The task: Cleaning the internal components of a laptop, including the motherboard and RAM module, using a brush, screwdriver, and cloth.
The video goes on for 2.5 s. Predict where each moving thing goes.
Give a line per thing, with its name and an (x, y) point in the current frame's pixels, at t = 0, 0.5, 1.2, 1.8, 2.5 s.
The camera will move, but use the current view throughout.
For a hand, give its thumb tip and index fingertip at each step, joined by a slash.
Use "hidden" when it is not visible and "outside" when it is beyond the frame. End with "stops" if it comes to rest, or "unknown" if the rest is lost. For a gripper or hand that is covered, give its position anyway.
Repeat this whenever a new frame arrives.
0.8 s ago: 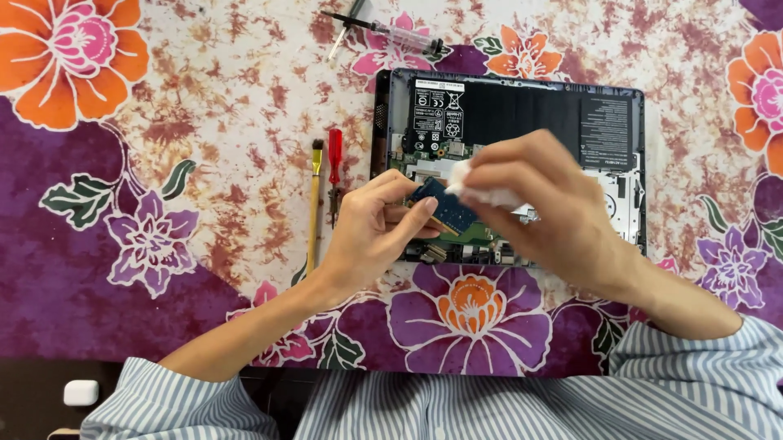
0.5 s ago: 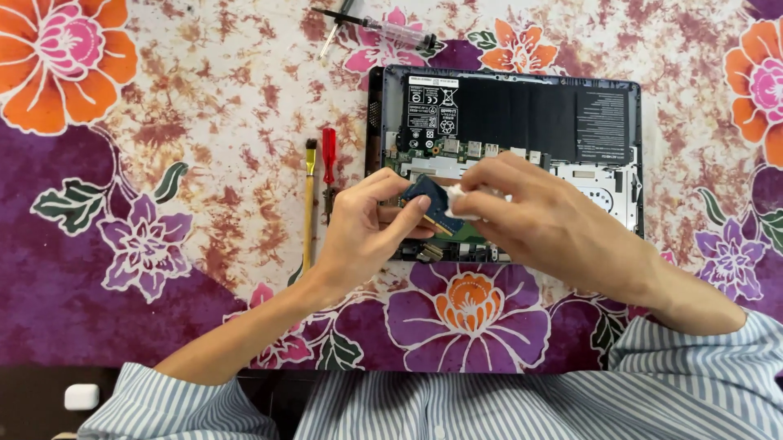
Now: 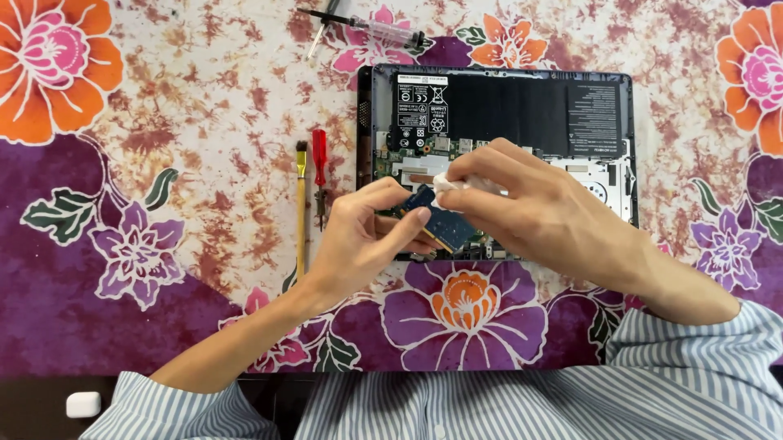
blue RAM module: (439, 220) (429, 211) (427, 231) (421, 225) (430, 243)
crumpled white cloth: (455, 187) (465, 197) (450, 215) (448, 219) (454, 206)
left hand: (428, 215)/(433, 217) (419, 207)/(417, 217) (424, 216)/(427, 218) (416, 206)/(425, 215) (431, 226)/(441, 226)
right hand: (463, 210)/(447, 199) (494, 212)/(460, 210) (484, 229)/(446, 227) (485, 225)/(444, 226) (492, 216)/(451, 218)

